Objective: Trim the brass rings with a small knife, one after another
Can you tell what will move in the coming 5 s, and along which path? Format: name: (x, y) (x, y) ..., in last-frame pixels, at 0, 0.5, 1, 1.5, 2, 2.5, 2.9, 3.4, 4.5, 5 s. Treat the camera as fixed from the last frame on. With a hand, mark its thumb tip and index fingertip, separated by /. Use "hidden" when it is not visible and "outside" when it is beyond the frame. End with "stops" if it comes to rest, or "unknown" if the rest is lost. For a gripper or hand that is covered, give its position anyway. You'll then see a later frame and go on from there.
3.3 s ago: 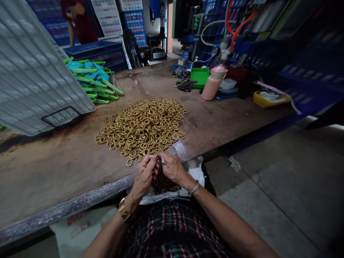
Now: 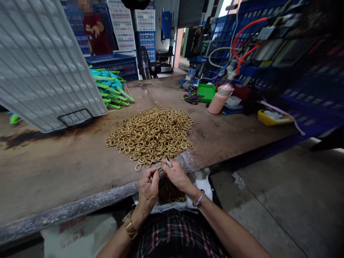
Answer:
small knife: (168, 163) (165, 167) (165, 170) (161, 174) (166, 160) (159, 148) (170, 154) (171, 167) (169, 161) (165, 163)
brass ring: (160, 170) (159, 172) (156, 172) (156, 173) (166, 192) hidden hidden hidden hidden hidden
left hand: (159, 172)/(160, 171) (158, 171)/(159, 177) (157, 172)/(156, 177) (156, 171)/(156, 177) (168, 190)/(166, 200) (162, 186)/(161, 186) (166, 191)/(166, 196) unknown
right hand: (162, 163)/(163, 169) (160, 165)/(163, 172) (162, 169)/(160, 172) (164, 178)/(159, 178) (170, 161)/(164, 158) (165, 151)/(161, 150) (166, 153)/(162, 154) (164, 167)/(160, 167) (161, 160)/(164, 166) (158, 162)/(162, 169)

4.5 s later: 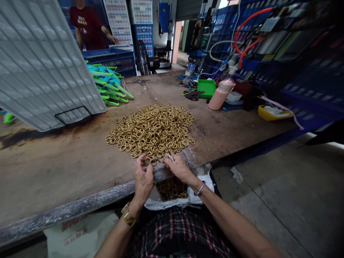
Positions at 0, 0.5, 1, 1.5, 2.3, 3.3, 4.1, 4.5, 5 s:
small knife: (171, 158) (168, 160) (167, 164) (162, 165) (159, 162) (165, 164) (161, 162) (149, 163) (161, 166)
brass ring: hidden (159, 166) (160, 164) (158, 170) (145, 184) hidden hidden hidden hidden
brass ring: hidden hidden hidden hidden (156, 167) (155, 172) (155, 179) (137, 186) hidden
left hand: (153, 163)/(147, 156) (158, 164)/(159, 169) (160, 165)/(161, 171) (160, 173)/(161, 179) (148, 170)/(148, 171) (154, 171)/(154, 175) (155, 178)/(157, 185) (139, 173)/(140, 174) (152, 166)/(153, 169)
right hand: (164, 158)/(166, 164) (160, 160)/(164, 166) (165, 164)/(162, 167) (168, 168)/(163, 167) (159, 164)/(158, 161) (159, 166)/(158, 170) (163, 164)/(159, 162) (151, 165)/(150, 160) (156, 166)/(154, 166)

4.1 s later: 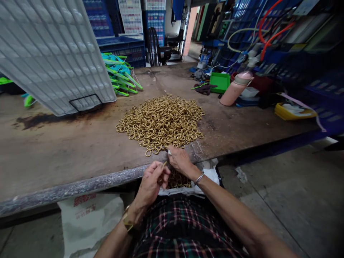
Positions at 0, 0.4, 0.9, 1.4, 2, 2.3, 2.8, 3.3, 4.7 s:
small knife: (168, 152) (157, 152) (169, 155) (176, 153) (173, 160) (175, 153) (163, 142) (165, 141) (168, 156)
brass ring: (164, 165) (145, 171) hidden hidden hidden hidden hidden hidden hidden
brass ring: hidden hidden (162, 155) (167, 156) (171, 158) (177, 163) (156, 172) (154, 165) hidden
left hand: (164, 164)/(165, 171) (148, 159)/(148, 160) (161, 154)/(161, 157) (168, 155)/(168, 161) (172, 156)/(170, 161) (177, 161)/(175, 169) (160, 158)/(160, 158) (157, 148)/(157, 154) (164, 149)/(164, 155)
right hand: (170, 154)/(166, 152) (159, 154)/(157, 150) (164, 154)/(162, 154) (169, 152)/(168, 156) (176, 163)/(171, 162) (179, 156)/(174, 154) (165, 143)/(163, 140) (168, 143)/(165, 141) (170, 158)/(165, 158)

